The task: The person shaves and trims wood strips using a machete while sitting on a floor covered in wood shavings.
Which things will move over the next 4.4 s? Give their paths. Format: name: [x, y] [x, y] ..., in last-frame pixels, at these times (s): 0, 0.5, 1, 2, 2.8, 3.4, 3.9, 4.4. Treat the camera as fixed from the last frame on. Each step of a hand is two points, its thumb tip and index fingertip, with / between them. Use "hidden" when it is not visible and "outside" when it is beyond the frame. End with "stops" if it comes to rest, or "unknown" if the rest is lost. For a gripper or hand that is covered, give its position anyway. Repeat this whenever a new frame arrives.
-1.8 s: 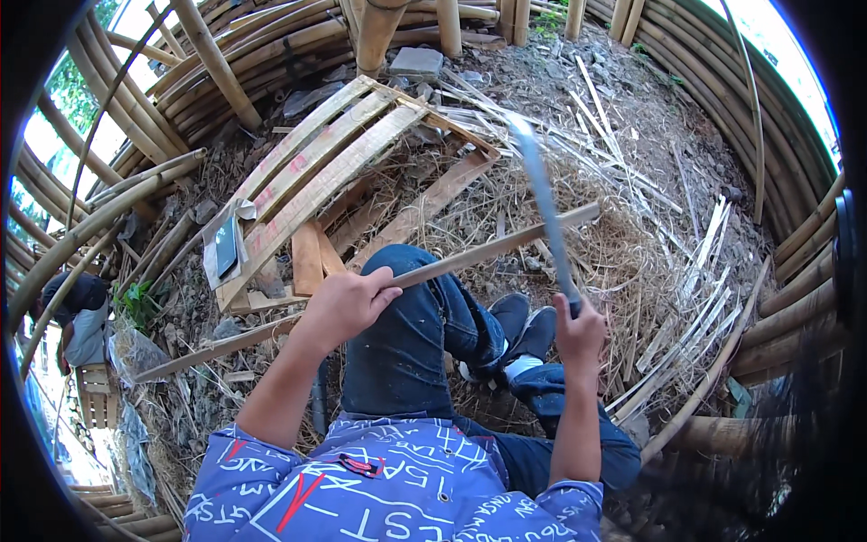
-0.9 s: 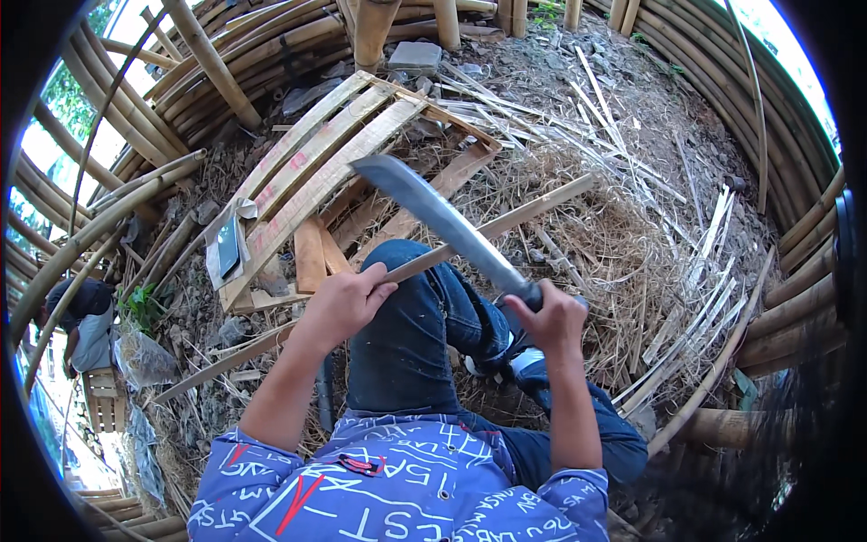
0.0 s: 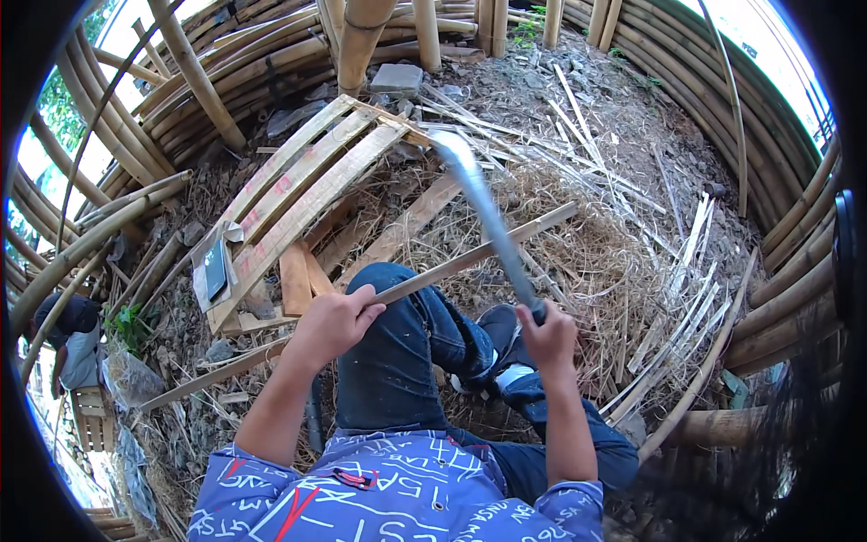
machete with dark handle: [496, 228] [507, 222] [520, 221] [589, 223] [618, 321] [609, 332] [630, 298] [624, 167]
long thin wood strip: [387, 295] [388, 295] [387, 297] [388, 297] [349, 260] [305, 260] [309, 247] [371, 280]
left hand: [380, 304]/[362, 304] [383, 304]/[365, 302] [379, 306]/[361, 305] [376, 306]/[360, 304] [346, 269]/[344, 278] [306, 265]/[318, 278] [308, 249]/[314, 279] [369, 282]/[363, 295]
right hand: [511, 303]/[536, 311] [520, 299]/[543, 307] [530, 295]/[551, 302] [587, 274]/[595, 292] [604, 352]/[580, 366] [600, 351]/[580, 364] [621, 370]/[595, 382] [665, 293]/[641, 312]

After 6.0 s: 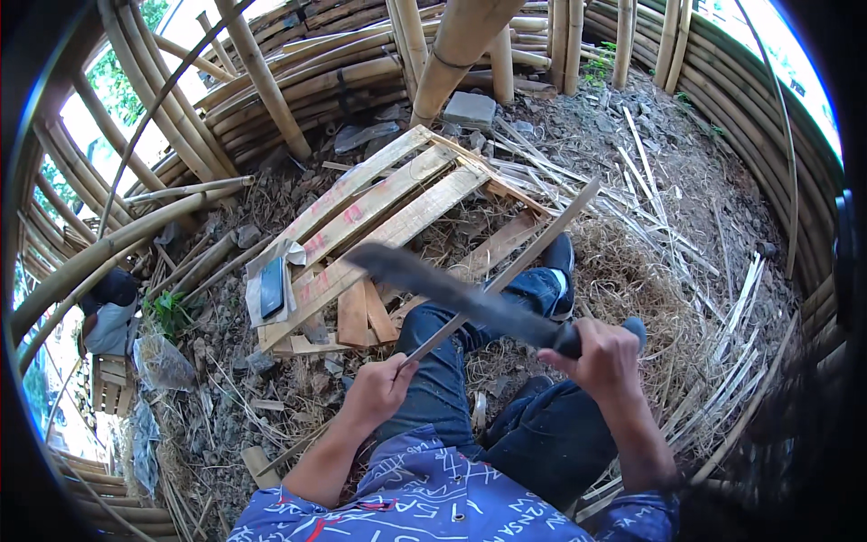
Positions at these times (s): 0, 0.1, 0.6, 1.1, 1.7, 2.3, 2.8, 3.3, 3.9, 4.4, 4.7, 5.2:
machete with dark handle: [474, 304] [515, 253] [464, 294] [486, 292] [557, 245] [520, 283] [504, 299] [512, 293] [594, 257] [681, 232] [621, 262] [712, 263]
long thin wood strip: [427, 347] [417, 347] [425, 343] [436, 334] [429, 321] [453, 327] [444, 324] [447, 321] [445, 320] [433, 307] [455, 295] [511, 287]
left hand: [415, 361]/[407, 368] [396, 366]/[390, 372] [403, 364]/[394, 372] [405, 354]/[398, 358] [388, 346]/[383, 351] [407, 349]/[399, 354] [401, 351]/[394, 357] [404, 348]/[395, 355] [399, 348]/[391, 352] [377, 347]/[371, 352] [402, 335]/[396, 340] [458, 335]/[451, 344]
right hand: [544, 347]/[584, 334] [565, 327]/[602, 324] [535, 349]/[579, 335] [552, 343]/[592, 334] [585, 316]/[618, 320] [575, 340]/[613, 335] [582, 345]/[621, 335] [580, 346]/[621, 341] [615, 325]/[645, 330] [652, 308]/[658, 328] [636, 317]/[636, 346] [688, 334]/[662, 345]

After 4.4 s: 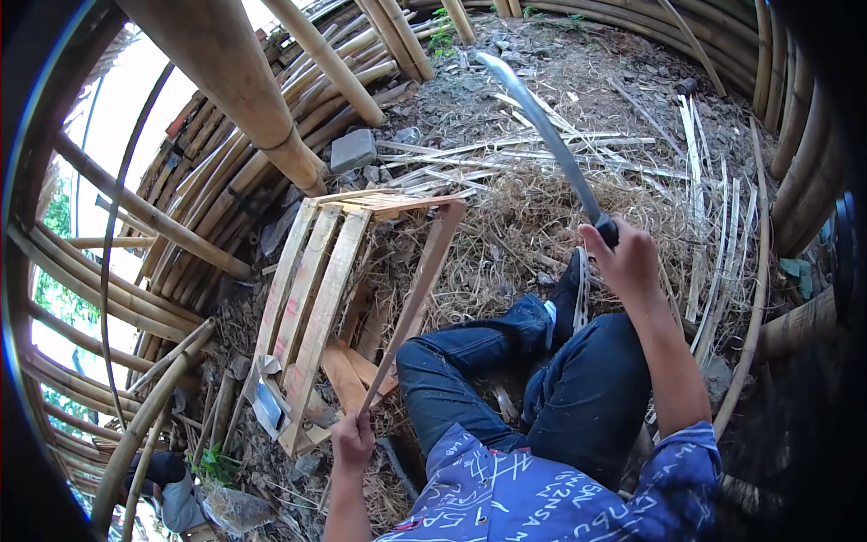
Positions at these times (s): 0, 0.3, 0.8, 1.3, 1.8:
machete with dark handle: [557, 144] [521, 210] [601, 150] [535, 267] [579, 298]
long thin wood strip: [393, 348] [402, 329] [443, 294] [530, 299] [610, 365]
left hand: [366, 407]/[366, 413] [378, 386]/[377, 392] [421, 361]/[424, 370] [527, 331]/[524, 343] [593, 384]/[568, 397]
right hand: [572, 232]/[598, 243] [563, 250]/[590, 271] [617, 235]/[607, 259] [601, 374]/[635, 335] [629, 390]/[663, 365]

